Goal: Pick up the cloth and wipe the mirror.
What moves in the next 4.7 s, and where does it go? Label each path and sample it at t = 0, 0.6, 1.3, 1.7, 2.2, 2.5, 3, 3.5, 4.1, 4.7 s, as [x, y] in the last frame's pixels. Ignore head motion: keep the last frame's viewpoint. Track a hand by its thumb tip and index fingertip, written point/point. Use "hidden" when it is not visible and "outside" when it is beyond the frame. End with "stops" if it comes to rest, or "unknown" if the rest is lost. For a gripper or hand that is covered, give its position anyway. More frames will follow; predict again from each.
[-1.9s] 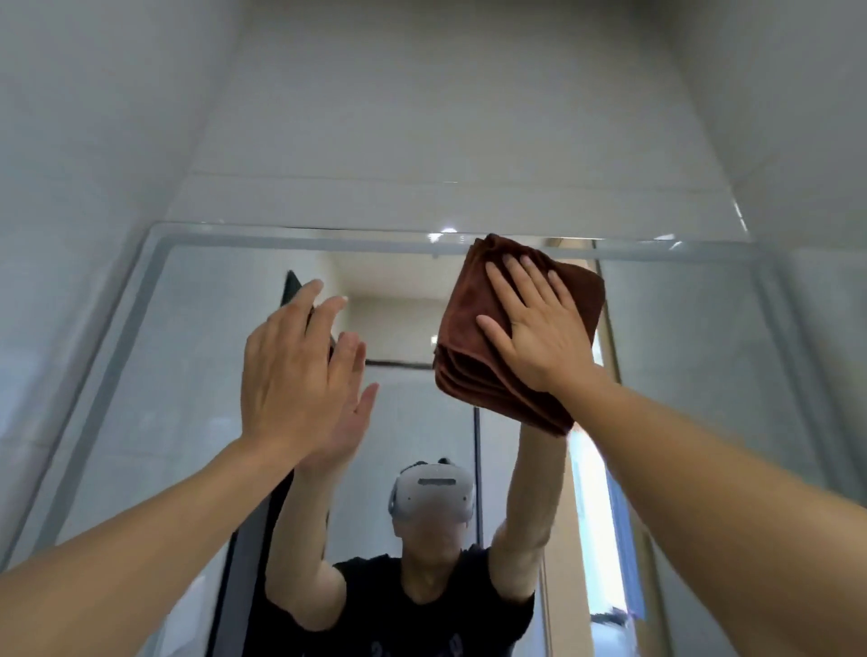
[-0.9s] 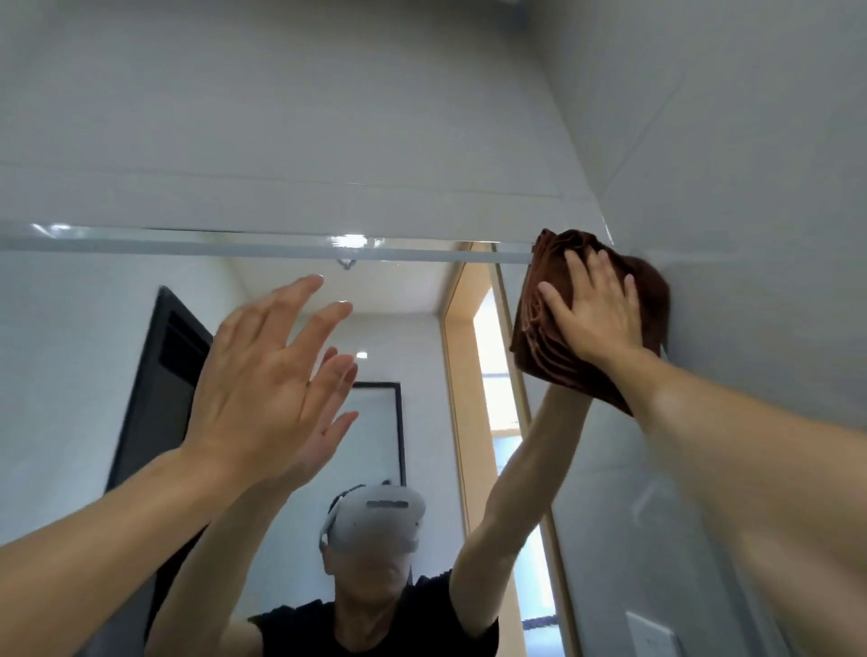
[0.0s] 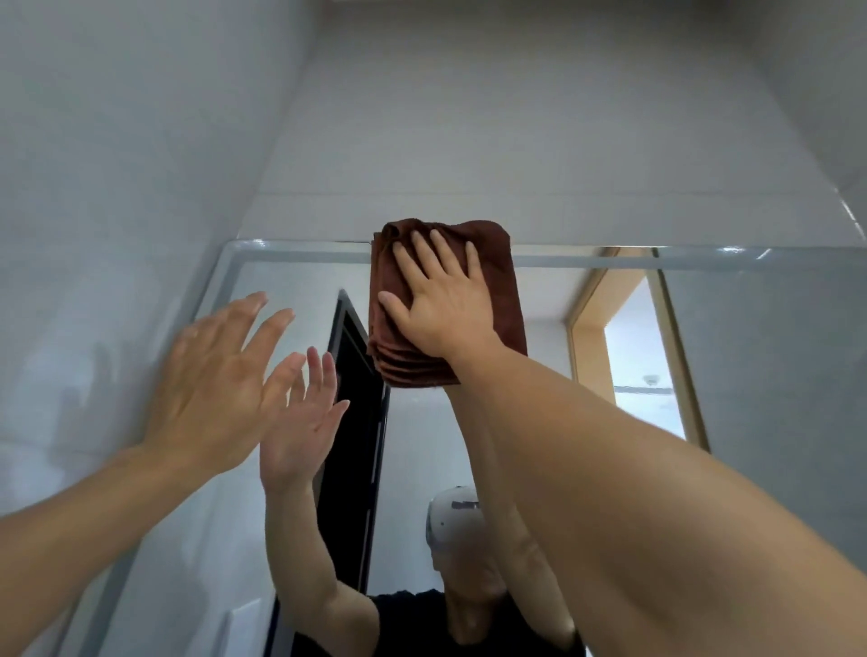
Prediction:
folded brown cloth: [446, 303] [761, 316] [749, 312] [502, 290] [315, 291] [258, 336] [172, 594] outside outside outside
left hand: [297, 355]/[284, 322] [460, 372]/[432, 338] [458, 328]/[438, 302] [334, 334]/[327, 298] [162, 303]/[184, 266] [97, 323]/[126, 277] outside outside outside outside
right hand: [387, 289]/[401, 243] [704, 284]/[722, 244] [692, 276]/[717, 239] [439, 271]/[457, 228] [239, 282]/[264, 237] [168, 337]/[202, 283] [62, 616]/[119, 514] outside outside outside

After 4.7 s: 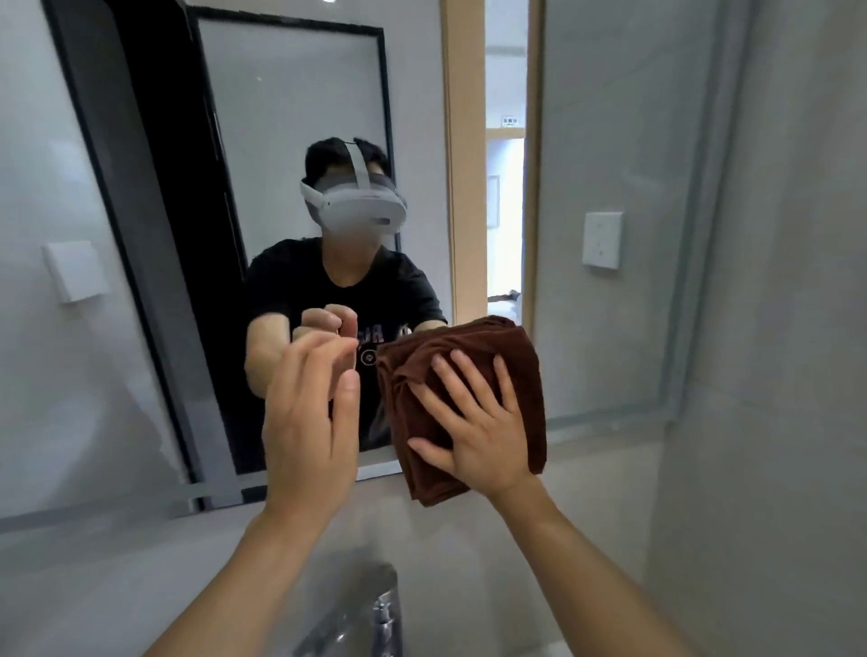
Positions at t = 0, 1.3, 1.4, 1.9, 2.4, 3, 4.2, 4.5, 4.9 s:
folded brown cloth: [462, 409] [182, 246] [99, 230] [94, 45] outside outside [93, 142] [87, 156] [25, 232]
left hand: [344, 368]/[357, 347] outside outside outside outside outside outside outside outside
right hand: [413, 426]/[418, 367] [92, 257]/[75, 161] outside outside outside outside [10, 196]/outside [49, 223]/outside [98, 146]/outside

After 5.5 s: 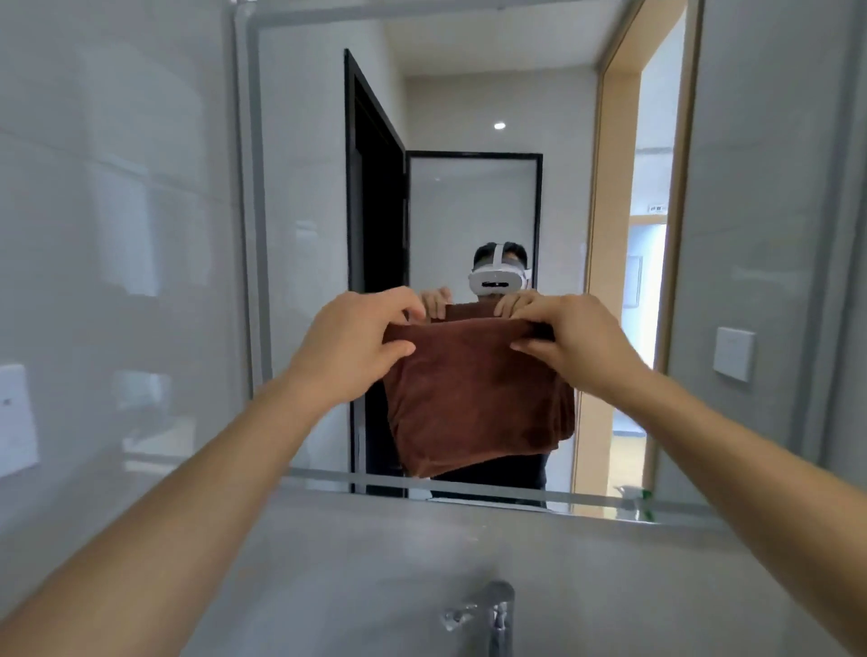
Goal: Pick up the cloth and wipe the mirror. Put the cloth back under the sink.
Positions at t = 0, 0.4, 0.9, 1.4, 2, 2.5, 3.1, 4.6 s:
folded brown cloth: [478, 390] [509, 479] [429, 591] outside outside outside outside outside
left hand: [413, 359]/[422, 338] [446, 445]/[449, 438] [351, 526]/[351, 534] [315, 598]/[315, 616] [303, 603]/[320, 620] outside outside outside
right hand: [511, 352]/[508, 350] [540, 437]/[533, 428] [488, 531]/[486, 532] outside outside outside outside outside

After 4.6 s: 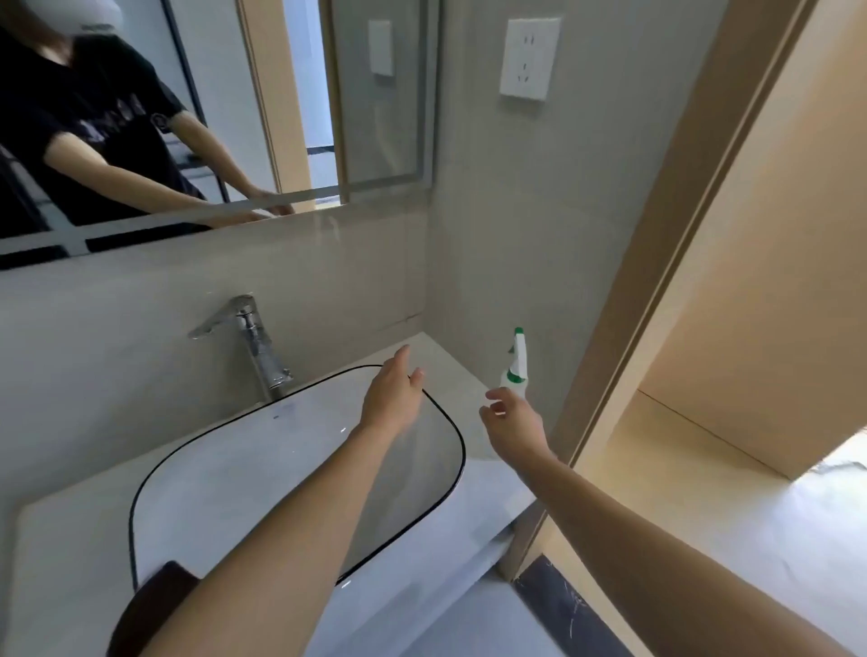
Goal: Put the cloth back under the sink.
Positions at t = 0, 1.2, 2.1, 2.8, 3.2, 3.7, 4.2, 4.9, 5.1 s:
white spray bottle with green trigger: [511, 390] [471, 303] outside outside outside outside outside outside outside
left hand: [415, 367]/[405, 347] [436, 338]/[457, 319] [19, 211]/[30, 128] unknown
right hand: [487, 406]/[487, 394] [446, 341]/[471, 316] [16, 139]/[63, 91] outside outside outside outside [107, 12]/outside [95, 6]/outside

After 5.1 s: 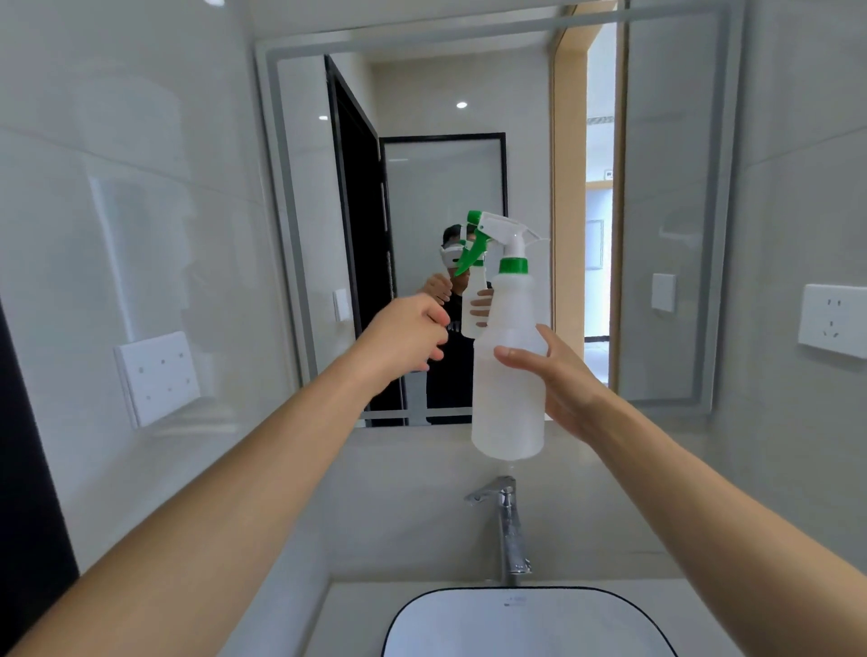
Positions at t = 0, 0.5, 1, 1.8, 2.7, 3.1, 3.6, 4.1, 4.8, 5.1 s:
white spray bottle with green trigger: [509, 345] [501, 360] [459, 376] outside outside outside outside outside outside outside
left hand: [437, 332]/[451, 321] [508, 415]/[478, 385] [479, 428]/[438, 394] outside outside outside outside outside outside outside
right hand: [495, 354]/[501, 329] [484, 372]/[500, 339] [441, 392]/[442, 372] outside outside outside outside outside outside outside

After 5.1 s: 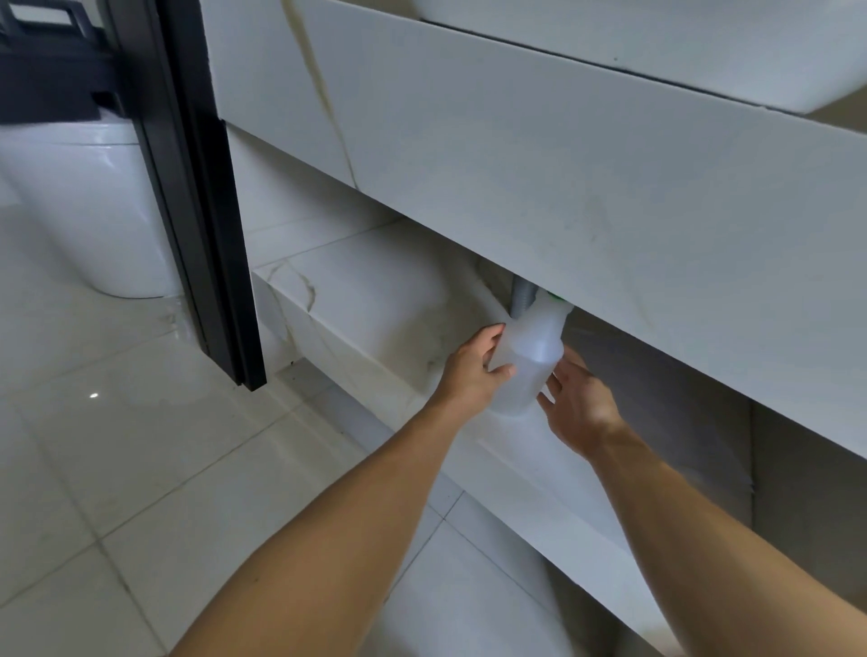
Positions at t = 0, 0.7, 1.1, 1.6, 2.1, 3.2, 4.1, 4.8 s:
left hand: [510, 370]/[500, 330] [486, 318]/[509, 339] [483, 319]/[509, 342] [479, 323]/[499, 343] [449, 317]/[470, 337] outside outside outside
right hand: [550, 364]/[540, 344] [573, 369]/[562, 351] [577, 371]/[576, 358] [588, 377]/[584, 366] [549, 395]/[538, 398] outside outside outside

